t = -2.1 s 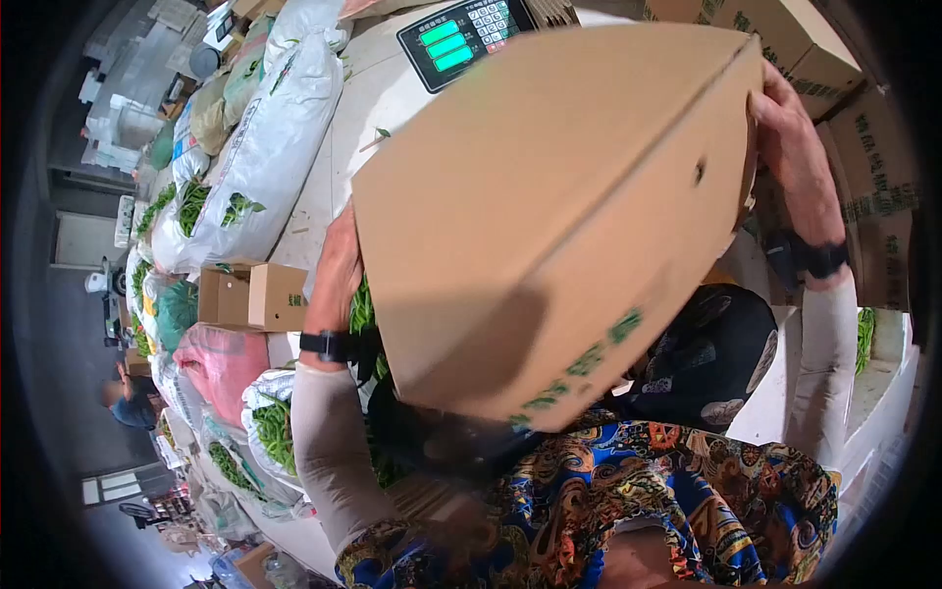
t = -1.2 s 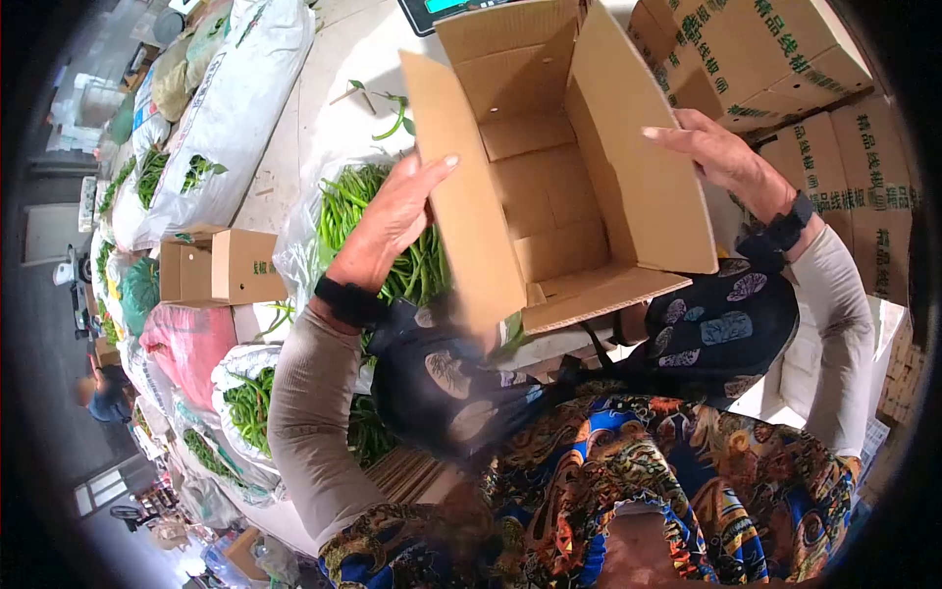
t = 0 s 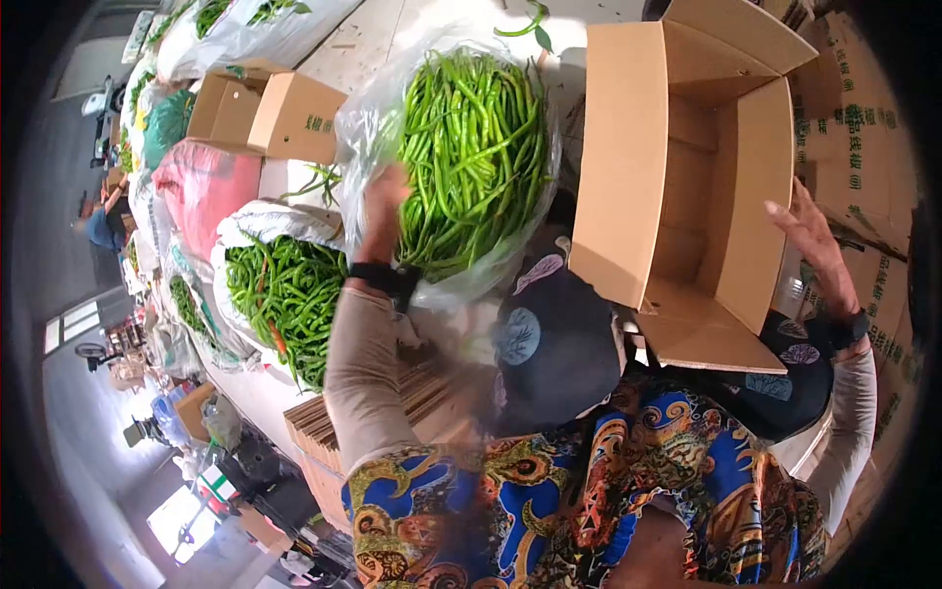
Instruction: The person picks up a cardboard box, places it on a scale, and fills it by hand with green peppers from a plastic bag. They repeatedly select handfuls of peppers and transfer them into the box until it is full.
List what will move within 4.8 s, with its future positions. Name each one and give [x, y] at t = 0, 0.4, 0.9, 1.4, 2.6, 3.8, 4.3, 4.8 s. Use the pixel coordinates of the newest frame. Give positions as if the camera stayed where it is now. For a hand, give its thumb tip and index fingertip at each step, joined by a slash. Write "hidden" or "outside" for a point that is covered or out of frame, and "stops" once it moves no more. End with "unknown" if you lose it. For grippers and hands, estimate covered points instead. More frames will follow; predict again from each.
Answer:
bunch of green peppers: hidden hidden hidden hidden [382, 185] [442, 231] [903, 271] [890, 245]
left hand: [403, 180]/[403, 167] [375, 182]/[365, 172] [365, 215]/[364, 213] [369, 202]/[371, 201] [380, 201]/[378, 202] [464, 396]/[483, 267] [888, 277]/[884, 187] [813, 245]/[825, 195]
right hand: [773, 207]/[780, 173] [795, 214]/[804, 161] [713, 310]/[716, 236] [688, 290]/[696, 231] [700, 281]/[702, 226] [748, 407]/[724, 294] unknown

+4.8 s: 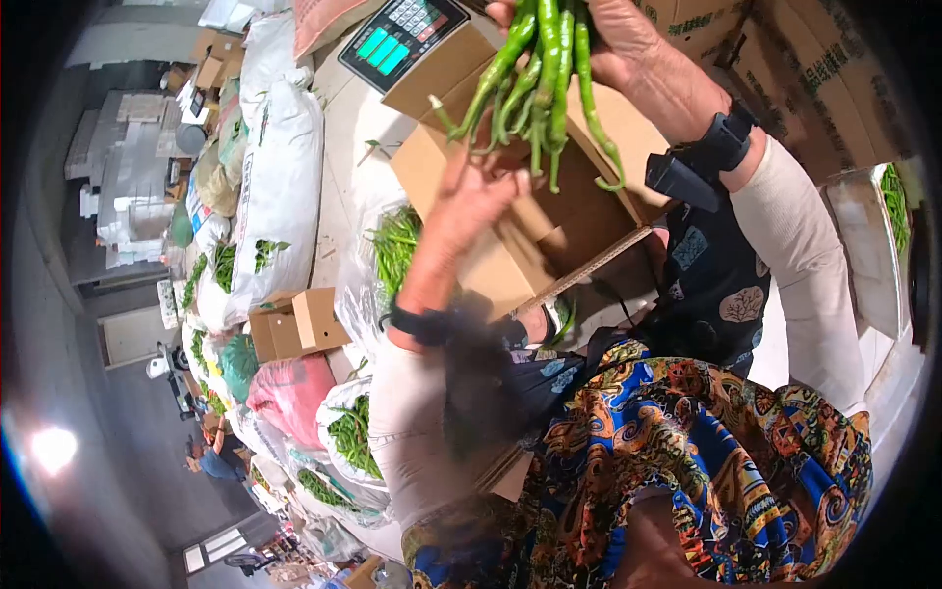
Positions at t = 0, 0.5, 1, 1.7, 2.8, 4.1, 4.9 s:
bunch of green peppers: [545, 66] [549, 63] [552, 47] [548, 14] [577, 81] [556, 73] [658, 40]
left hand: [519, 159]/[510, 117] [546, 171]/[556, 189] [538, 162]/[558, 170] [513, 125]/[479, 95] [480, 156]/[484, 151] [476, 116]/[478, 93] [496, 172]/[502, 172]
right hand: outside outside outside [515, 21]/[502, 12] [547, 69]/[539, 69] [530, 69]/[508, 64] outside

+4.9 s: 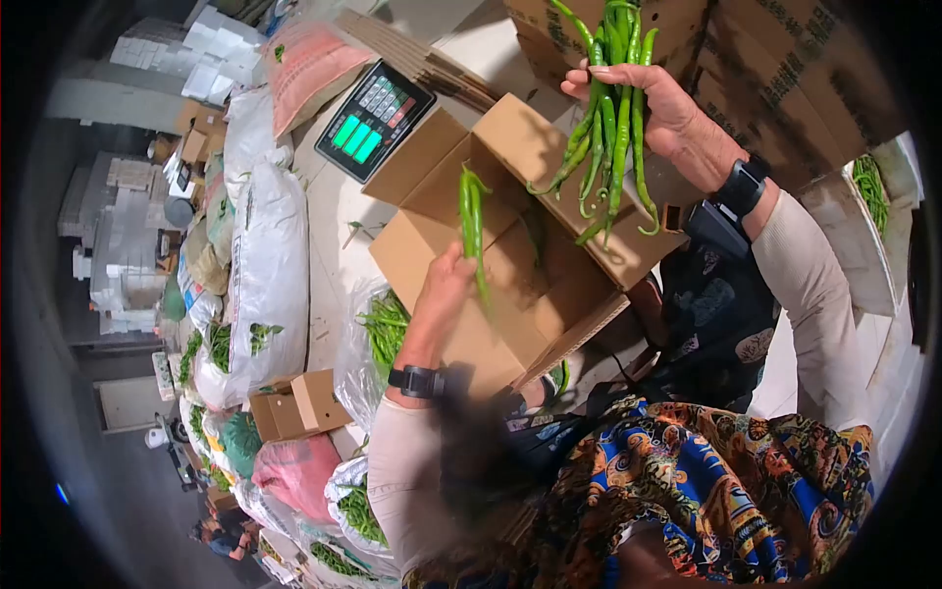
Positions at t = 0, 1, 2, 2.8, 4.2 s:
bunch of green peppers: [615, 110] [569, 161] [586, 176] [594, 185] [558, 154]
few green peppers: hidden [494, 146] [487, 257] [519, 245] hidden
left hand: [474, 259]/[480, 258] [524, 184]/[524, 164] [498, 258]/[491, 251] [472, 269]/[470, 271] [574, 211]/[537, 181]
right hand: [600, 70]/[577, 72] [540, 145]/[515, 134] [553, 137]/[534, 140] [551, 147]/[546, 147] [526, 130]/[531, 139]

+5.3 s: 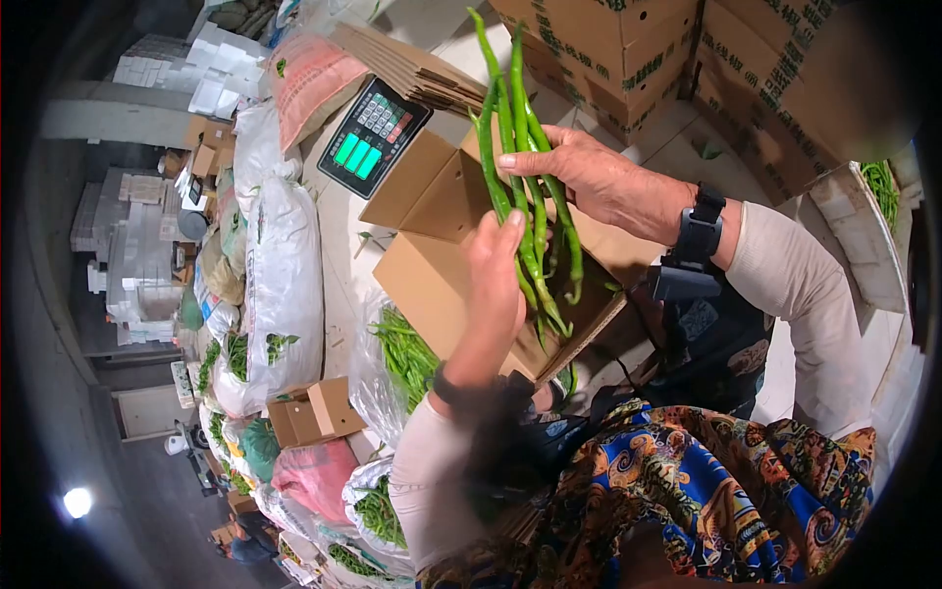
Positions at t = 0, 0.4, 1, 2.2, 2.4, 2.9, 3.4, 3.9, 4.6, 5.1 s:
bunch of green peppers: [523, 184] [510, 195] [504, 190] [478, 282] [488, 289] [494, 292] [482, 273] [482, 273] [510, 274] [480, 277]
left hand: [512, 214]/[527, 212] [525, 216]/[512, 197] [531, 230]/[515, 209] [496, 278]/[495, 267] [506, 277]/[504, 266] [508, 279]/[509, 265] [589, 306]/[601, 288] [511, 284]/[526, 269] [510, 308]/[520, 294] [403, 334]/[410, 325]
right hand: [505, 168]/[494, 147] [497, 195]/[483, 175] [500, 177]/[485, 169] [512, 198]/[506, 191] [512, 181]/[505, 180] [524, 178]/[505, 183] [516, 177]/[504, 186] [509, 179]/[501, 195] [499, 195]/[498, 209] [511, 218]/[511, 215]

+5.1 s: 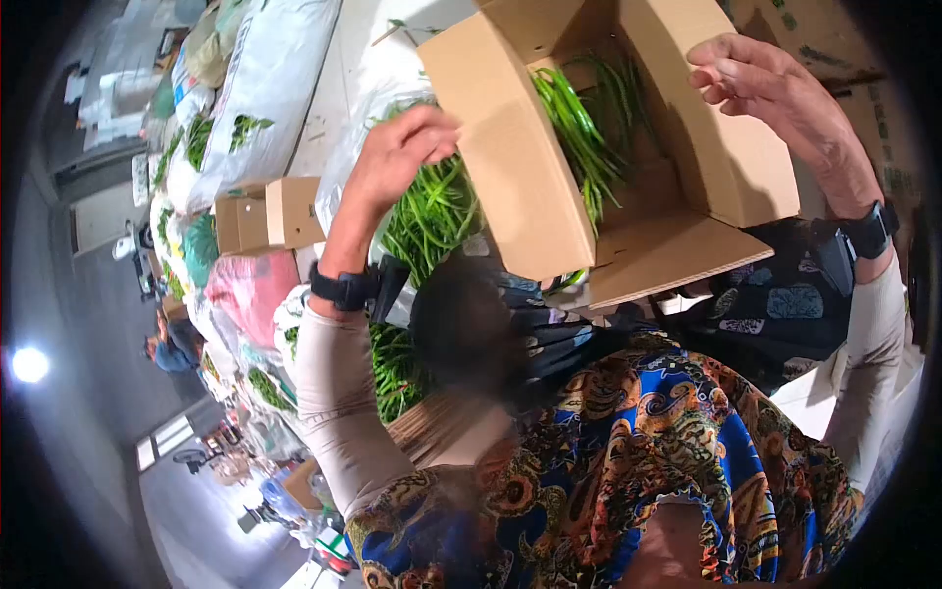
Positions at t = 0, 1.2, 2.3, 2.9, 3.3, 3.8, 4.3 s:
left hand: [443, 135]/[455, 128] [384, 292]/[382, 280] [392, 249]/[395, 247] [401, 249]/[404, 245] [397, 254]/[398, 246] [389, 263]/[388, 251] [397, 253]/[386, 250]
right hand: [724, 70]/[697, 65] [684, 58]/[673, 65] [649, 70]/[651, 79] [651, 78]/[655, 83] [648, 76]/[649, 86] [646, 79]/[647, 85] [641, 76]/[638, 81]

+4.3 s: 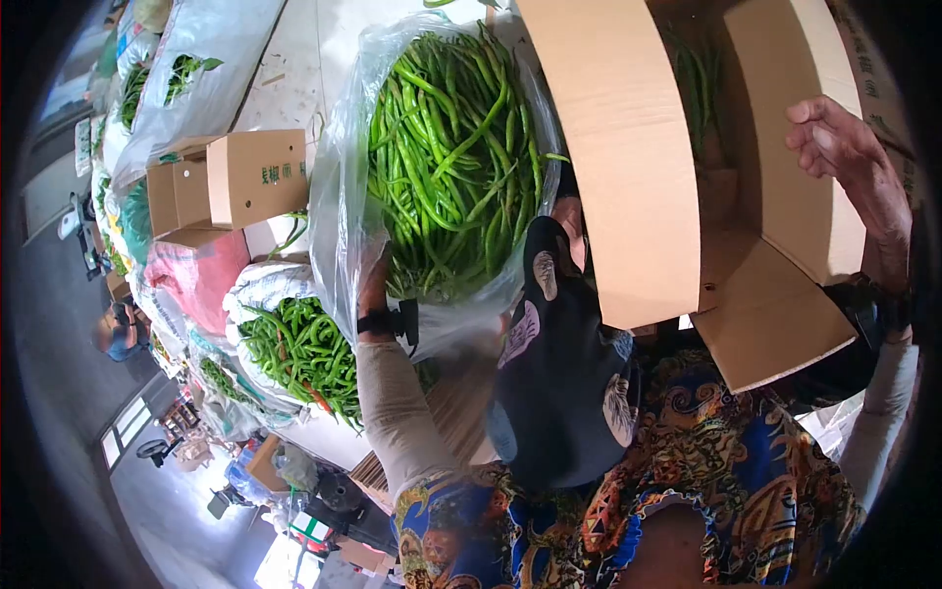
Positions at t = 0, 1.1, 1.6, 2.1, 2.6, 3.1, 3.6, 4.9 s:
bunch of green peppers: [380, 236] [266, 153] [176, 206] hidden hidden hidden hidden hidden
left hand: [385, 236]/[367, 229] [315, 198]/[257, 182] [76, 213]/outside unknown
right hand: [819, 131]/[793, 119] [842, 170]/[809, 146] [882, 218]/[843, 179] unknown

